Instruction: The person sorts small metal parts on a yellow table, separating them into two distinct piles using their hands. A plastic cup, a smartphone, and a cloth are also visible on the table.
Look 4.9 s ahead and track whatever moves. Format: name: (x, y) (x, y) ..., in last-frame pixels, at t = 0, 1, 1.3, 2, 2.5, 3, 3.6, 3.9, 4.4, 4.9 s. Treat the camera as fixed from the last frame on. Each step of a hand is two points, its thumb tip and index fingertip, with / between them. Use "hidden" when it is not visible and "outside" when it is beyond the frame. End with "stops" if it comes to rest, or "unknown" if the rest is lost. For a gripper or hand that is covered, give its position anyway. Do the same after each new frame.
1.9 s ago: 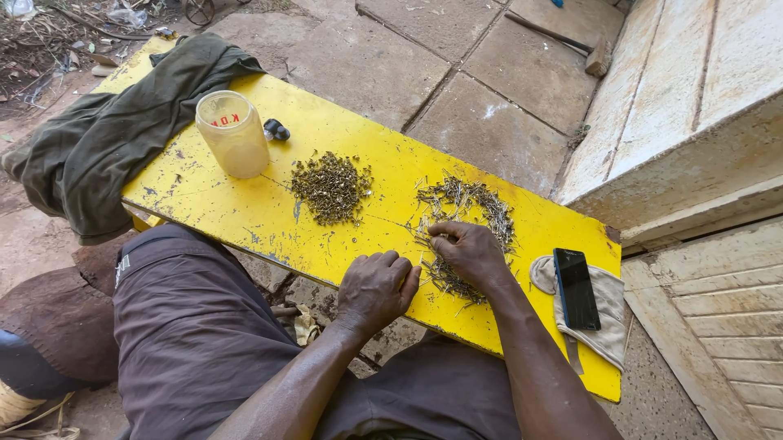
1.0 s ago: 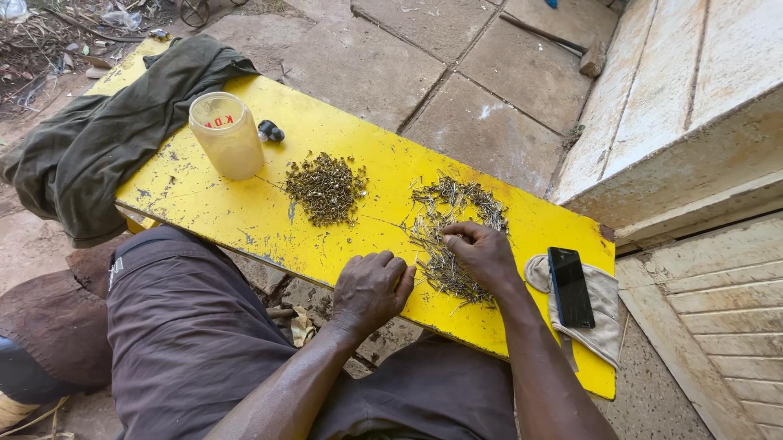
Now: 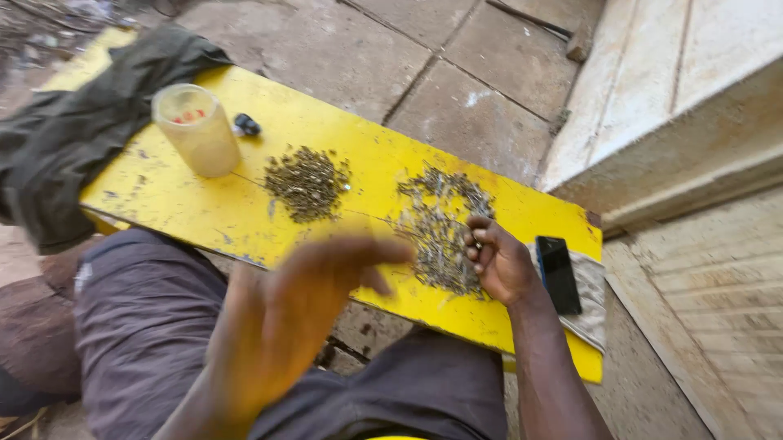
first handful of small metal rivets: (473, 244) hidden hidden (454, 224) hidden hidden hidden hidden (404, 204) (323, 156)
left hand: (257, 256)/(385, 255) (402, 265)/(393, 267) stops
right hand: (479, 234)/(471, 223) (423, 210)/(420, 206) (431, 218)/(427, 209) (466, 198)/(455, 197) (425, 198)/(420, 195) (441, 209)/(435, 207) (432, 210)/(425, 206) (451, 203)/(444, 201) (411, 182)/(393, 185) (328, 117)/(311, 137)

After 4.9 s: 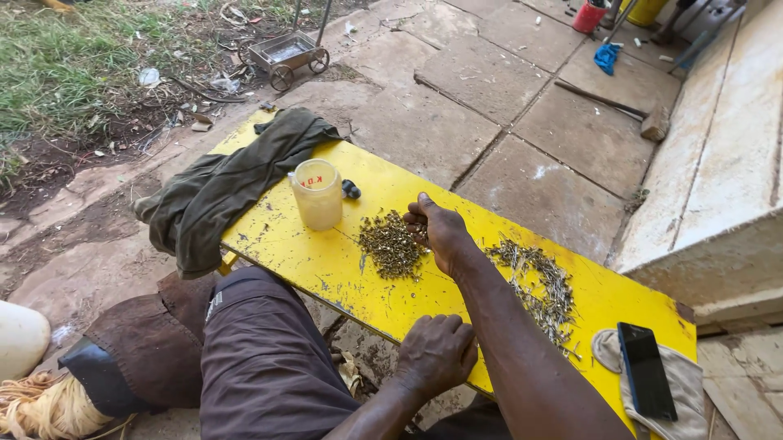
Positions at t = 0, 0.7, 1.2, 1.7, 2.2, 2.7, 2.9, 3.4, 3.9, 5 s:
left hand: (477, 337)/(465, 340) (445, 298)/(450, 276) (475, 300)/(474, 283) (489, 271)/(486, 277) (456, 261)/(448, 263) (435, 249)/(437, 239) (510, 235)/(501, 204) (479, 248)/(480, 237) (479, 255)/(475, 258) (462, 258)/(464, 255)
right hand: (423, 194)/(406, 209) (538, 268)/(523, 260) (587, 354)/(584, 344) (574, 356)/(571, 345) stops

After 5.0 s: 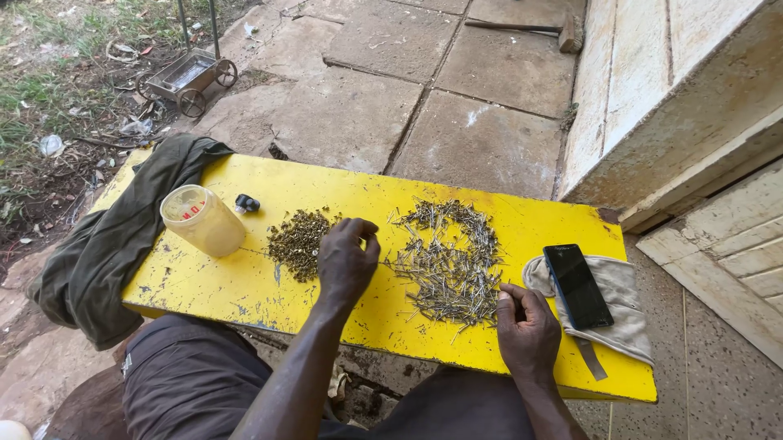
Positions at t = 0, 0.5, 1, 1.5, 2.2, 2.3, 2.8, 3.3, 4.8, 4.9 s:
left hand: (374, 237)/(376, 233) (361, 268)/(357, 266) (377, 290)/(371, 297) stops
right hand: (506, 296)/(502, 287) (504, 290)/(502, 283) (452, 233)/(451, 231) (455, 236)/(457, 236) (449, 247)/(447, 242) (449, 250)/(446, 247) (453, 256)/(452, 255) (444, 253)/(443, 253) (456, 233)/(448, 235) (435, 240)/(433, 237)

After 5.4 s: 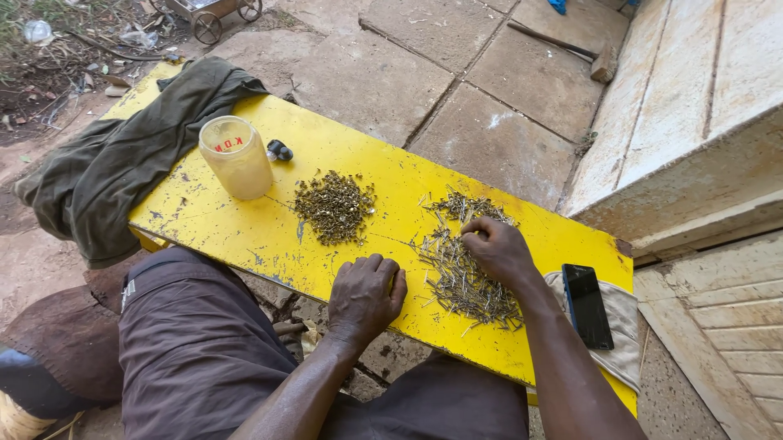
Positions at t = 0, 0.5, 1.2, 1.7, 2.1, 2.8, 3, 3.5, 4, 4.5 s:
right hand: (467, 241)/(461, 237) (462, 233)/(457, 232) (460, 241)/(456, 238) (468, 244)/(463, 242) (456, 238)/(453, 240) (457, 236)/(454, 233) (451, 230)/(451, 233) (483, 227)/(476, 223) (454, 237)/(447, 234) (472, 239)/(464, 234)

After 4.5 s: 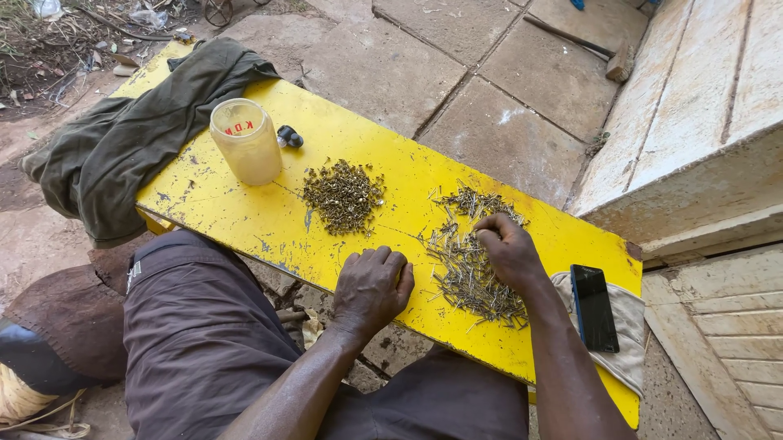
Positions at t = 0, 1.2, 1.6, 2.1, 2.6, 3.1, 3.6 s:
right hand: (482, 236)/(474, 231) (483, 250)/(473, 244) (469, 245)/(459, 238) (466, 246)/(458, 242) (470, 233)/(469, 231) (475, 236)/(474, 237) (490, 225)/(485, 219)

